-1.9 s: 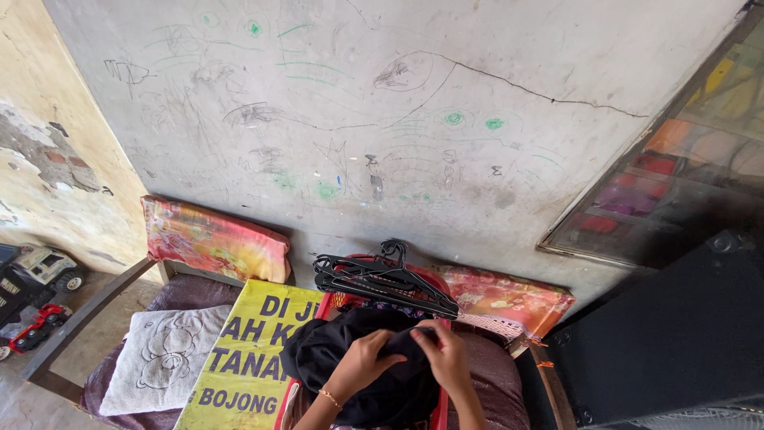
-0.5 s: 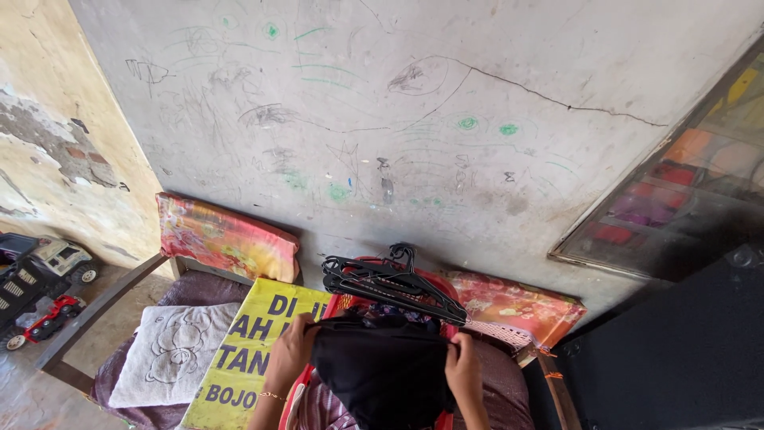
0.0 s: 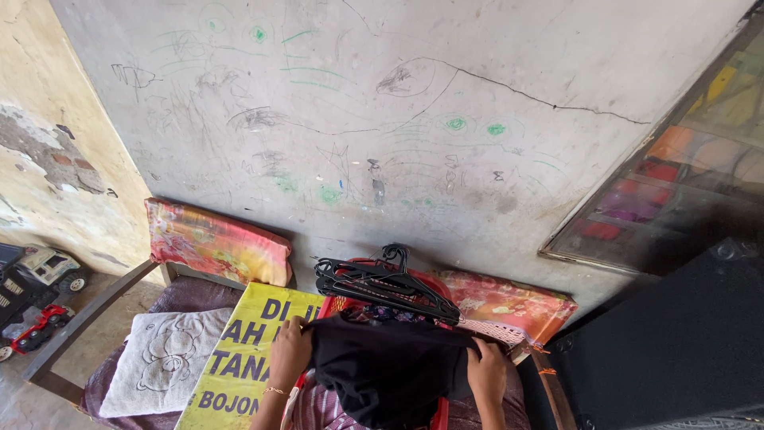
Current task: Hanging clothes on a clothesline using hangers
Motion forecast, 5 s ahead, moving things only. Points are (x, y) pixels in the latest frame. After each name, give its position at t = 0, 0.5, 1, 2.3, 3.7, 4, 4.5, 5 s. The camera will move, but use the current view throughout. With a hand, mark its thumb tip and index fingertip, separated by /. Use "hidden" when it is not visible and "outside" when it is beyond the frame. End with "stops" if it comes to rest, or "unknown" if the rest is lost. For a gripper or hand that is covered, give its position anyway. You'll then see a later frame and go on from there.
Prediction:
black T-shirt: (388, 368) (374, 346) (379, 346) (375, 359) (380, 356) (366, 361) (390, 356) (385, 352)
thin silver wire hanger: hidden hidden hidden hidden (431, 304) (407, 311) (353, 338) (342, 355)
left hand: (311, 327)/(307, 326) (304, 307)/(308, 283) (310, 324)/(305, 326) (375, 377)/(364, 339) (343, 382)/(328, 376) (330, 375)/(324, 386) (327, 339)/(326, 345) (297, 329)/(300, 331)
right hand: (469, 349)/(472, 337) (452, 331)/(447, 314) (466, 327)/(458, 311) (407, 328)/(407, 325) (456, 284)/(448, 305) (433, 318)/(423, 316) (378, 366)/(371, 350) (379, 388)/(371, 375)

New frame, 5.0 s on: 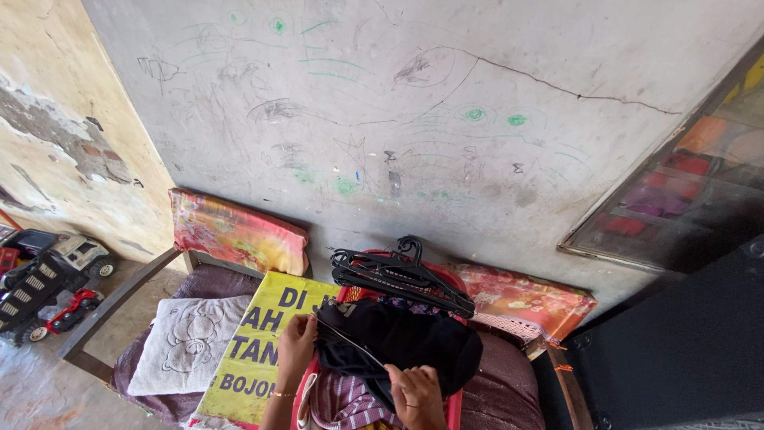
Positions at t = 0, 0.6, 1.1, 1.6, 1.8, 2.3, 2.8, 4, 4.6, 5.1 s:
thin silver wire hanger: (358, 345) (368, 343) (381, 346) (378, 329) (380, 321) (367, 303) (389, 334) (399, 324) (386, 310) (398, 329)
left hand: (314, 318)/(317, 321) (316, 318)/(315, 322) (352, 341)/(345, 323) (353, 330)/(349, 329) (344, 325)/(342, 321) (333, 316)/(331, 317) (375, 337)/(375, 331) (371, 330)/(366, 332) (344, 323)/(344, 325) (370, 337)/(368, 336)
right hand: (394, 378)/(386, 365) (412, 366)/(402, 359) (414, 350)/(405, 350) (446, 336)/(442, 329) (467, 335)/(466, 328) (472, 333)/(470, 328) (409, 340)/(406, 340) (420, 335)/(425, 315) (456, 328)/(454, 322) (443, 332)/(448, 308)

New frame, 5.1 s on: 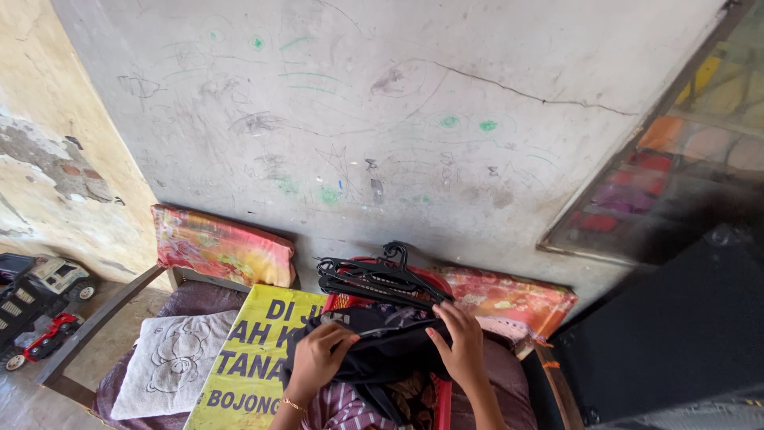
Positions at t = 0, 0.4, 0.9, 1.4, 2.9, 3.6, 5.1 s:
black T-shirt: (382, 354) (377, 350) (365, 393) (345, 429) outside hidden hidden
thin silver wire hanger: (384, 330) (401, 331) (432, 364) (421, 382) outside hidden hidden
left hand: (357, 339)/(355, 338) (329, 334)/(323, 307) (279, 375)/(301, 339) outside/(263, 422) unknown
right hand: (429, 330)/(433, 307) (451, 359)/(449, 349) (489, 419)/(491, 404) outside/(485, 424) outside unknown

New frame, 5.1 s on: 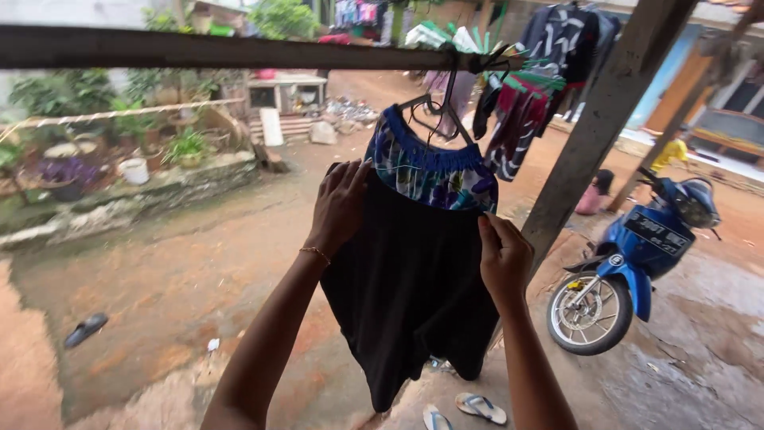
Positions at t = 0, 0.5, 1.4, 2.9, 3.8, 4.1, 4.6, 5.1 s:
black T-shirt: (408, 287) (370, 224) (355, 226) (376, 237) (408, 236) (422, 244) (422, 254) (401, 259)
thin silver wire hanger: (427, 193) (377, 110) (360, 104) stops
left hand: (367, 188)/(369, 161) (354, 110)/(355, 105) (342, 121)/(344, 118) (290, 263)/(295, 272) (329, 266)/(330, 264) (359, 281)/(365, 269) (337, 279)/(327, 280) (307, 291)/(311, 286)
right hand: (485, 218)/(481, 214) (459, 141)/(460, 140) (438, 155)/(441, 153) (421, 303)/(442, 302) (436, 328)/(438, 326) (430, 335)/(445, 325) (456, 342)/(464, 342) (438, 359)/(439, 365)

